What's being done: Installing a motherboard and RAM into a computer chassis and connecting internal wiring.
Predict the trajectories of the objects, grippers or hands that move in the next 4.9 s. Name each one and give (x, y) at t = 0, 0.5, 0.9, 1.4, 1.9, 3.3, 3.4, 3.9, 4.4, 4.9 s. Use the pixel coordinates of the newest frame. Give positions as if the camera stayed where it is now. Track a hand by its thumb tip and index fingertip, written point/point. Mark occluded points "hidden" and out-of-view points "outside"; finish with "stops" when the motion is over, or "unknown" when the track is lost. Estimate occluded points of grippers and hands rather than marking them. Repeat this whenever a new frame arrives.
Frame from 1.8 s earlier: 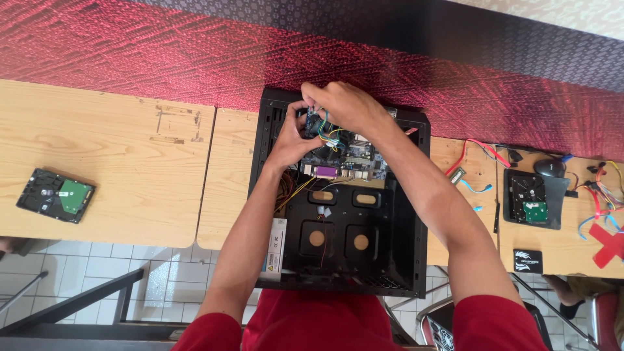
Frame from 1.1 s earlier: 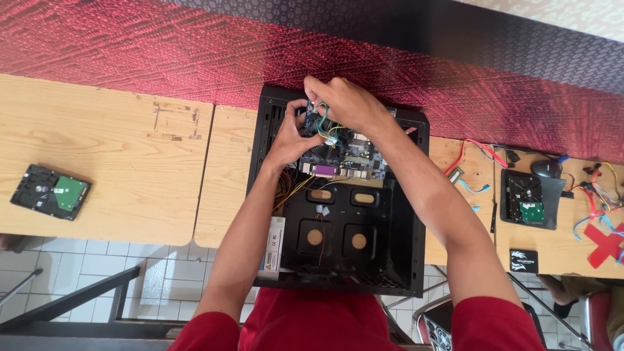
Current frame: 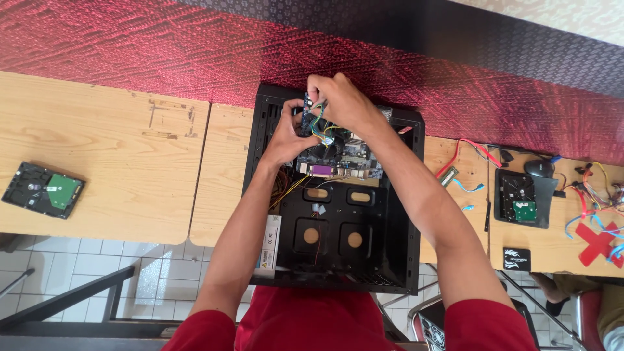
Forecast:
left hand: (321, 139)/(304, 106) (326, 142)/(307, 107) (322, 140)/(306, 105) (322, 139)/(307, 106) (327, 138)/(307, 103) (322, 134)/(299, 104) (321, 130)/(300, 104) stops
right hand: (313, 114)/(314, 100) (312, 117)/(309, 107) (315, 113)/(313, 111) (321, 107)/(311, 104) (398, 132)/(401, 130) (389, 144)/(389, 133) (388, 145)/(388, 133) (432, 209)/(437, 213) (428, 213)/(435, 214) (422, 217)/(429, 218)

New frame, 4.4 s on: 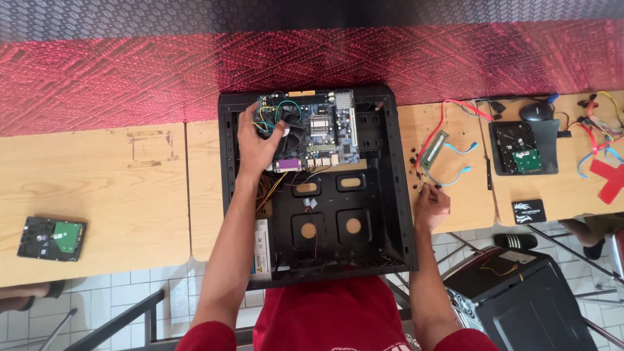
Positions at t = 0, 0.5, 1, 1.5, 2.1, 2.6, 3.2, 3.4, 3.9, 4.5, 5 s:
silver coin cell battery: hidden hidden hidden hidden (337, 120) (340, 120) (317, 106) stops
right hand: (425, 184)/(432, 183) (419, 189)/(426, 189) (418, 190)/(427, 191) (381, 119)/(379, 108) (345, 124)/(344, 116) (349, 120)/(346, 111) (324, 104)/(322, 98) (323, 106)/(321, 101) (324, 110)/(320, 104) (319, 109)/(317, 102) (326, 110)/(333, 100)

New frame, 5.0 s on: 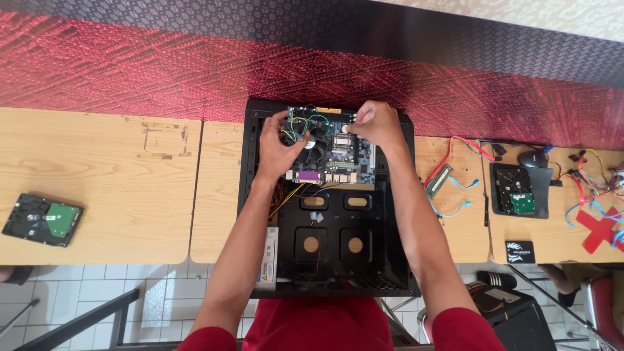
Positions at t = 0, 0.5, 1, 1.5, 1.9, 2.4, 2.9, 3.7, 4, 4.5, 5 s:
green RAM stick: (438, 179) (438, 179) (438, 179) (438, 179) (438, 179) (439, 180) (439, 181) (406, 135) (384, 104) (383, 113) (384, 111)
left hand: (308, 136)/(287, 114) (309, 136)/(289, 114) (308, 136)/(289, 113) (308, 133)/(290, 113) (308, 135)/(290, 113) (309, 133)/(292, 112) (307, 134)/(292, 113) (288, 125)/(291, 113) stops
right hand: (349, 130)/(358, 122) (344, 131)/(358, 114) (347, 131)/(355, 118) (345, 128)/(352, 118) (347, 127)/(351, 115) (414, 126)/(421, 118) (438, 184)/(454, 185) (429, 141)/(432, 154) (357, 115)/(379, 124) (358, 116)/(372, 129) (379, 120)/(382, 109)

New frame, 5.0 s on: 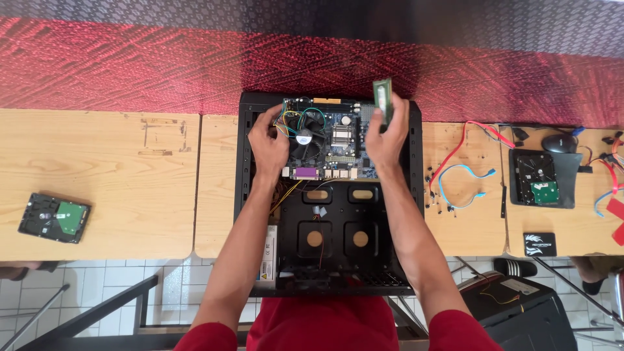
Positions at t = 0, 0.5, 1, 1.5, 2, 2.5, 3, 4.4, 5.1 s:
green RAM stick: (383, 101) (355, 106) (345, 117) (347, 112) (355, 104) (355, 105) (349, 110) (317, 103) (318, 104)
left hand: (278, 118)/(285, 106) (275, 120)/(288, 95) (279, 116)/(309, 110) (290, 117)/(311, 118) (288, 116)/(309, 117) (288, 113)/(309, 116) (291, 102)/(309, 109) (288, 103)/(287, 84) (288, 102)/(291, 86)
right hand: (381, 109)/(385, 97) (369, 114)/(351, 127) (343, 123)/(344, 109) (344, 125)/(348, 103) (360, 111)/(352, 135) (370, 115)/(351, 117) (360, 119)/(349, 115) (337, 102)/(329, 95) (339, 103)/(330, 99)

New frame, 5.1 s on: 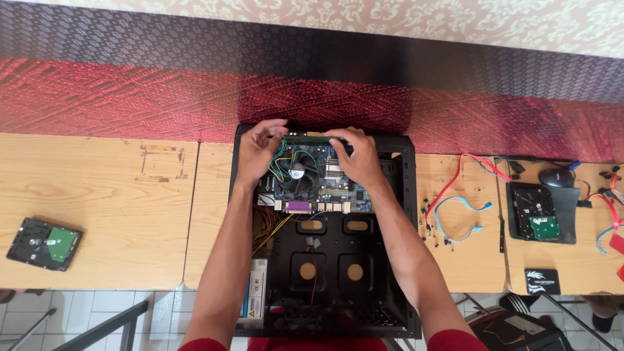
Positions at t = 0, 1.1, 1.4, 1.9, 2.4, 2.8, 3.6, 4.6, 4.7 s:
right hand: (332, 139)/(323, 135) (343, 135)/(349, 124) (341, 139)/(348, 130) (341, 140)/(344, 133) (343, 140)/(344, 133) (359, 141)/(350, 129) (385, 159)/(389, 142) (418, 247)/(426, 245) (411, 248)/(416, 245)

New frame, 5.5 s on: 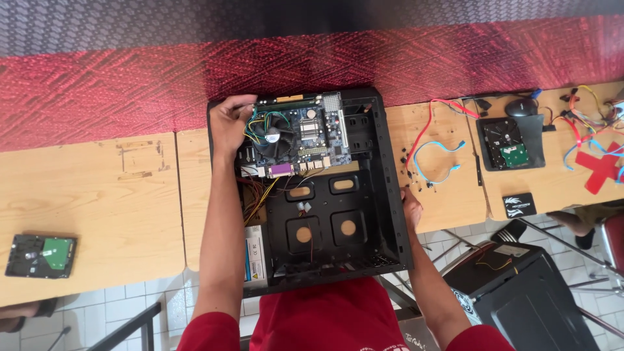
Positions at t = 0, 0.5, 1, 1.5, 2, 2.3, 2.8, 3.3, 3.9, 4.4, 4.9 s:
white power connector with thin wires: (303, 207) (303, 207) (303, 207) (303, 207) (303, 207) (303, 207) (286, 210) (329, 211) (310, 219) (315, 217) (308, 223)
left hand: (252, 105)/(252, 95) (243, 97)/(245, 84) (242, 147)/(239, 133) (255, 161)/(242, 140) (256, 160)/(245, 140) (256, 159)/(247, 143) (251, 160)/(246, 146) (291, 210)/(293, 194) (312, 227)/(310, 212) (299, 221)/(311, 213) (306, 232)/(305, 205)
right hand: (401, 191)/(397, 195) (397, 192)/(397, 192) (417, 173)/(414, 178) (370, 138)/(368, 139) (333, 191)/(335, 210) (303, 233)/(311, 224) (294, 234)/(293, 223) (326, 225)/(327, 209) (317, 220)/(313, 216) (322, 212)/(315, 211) (316, 225)/(312, 221)

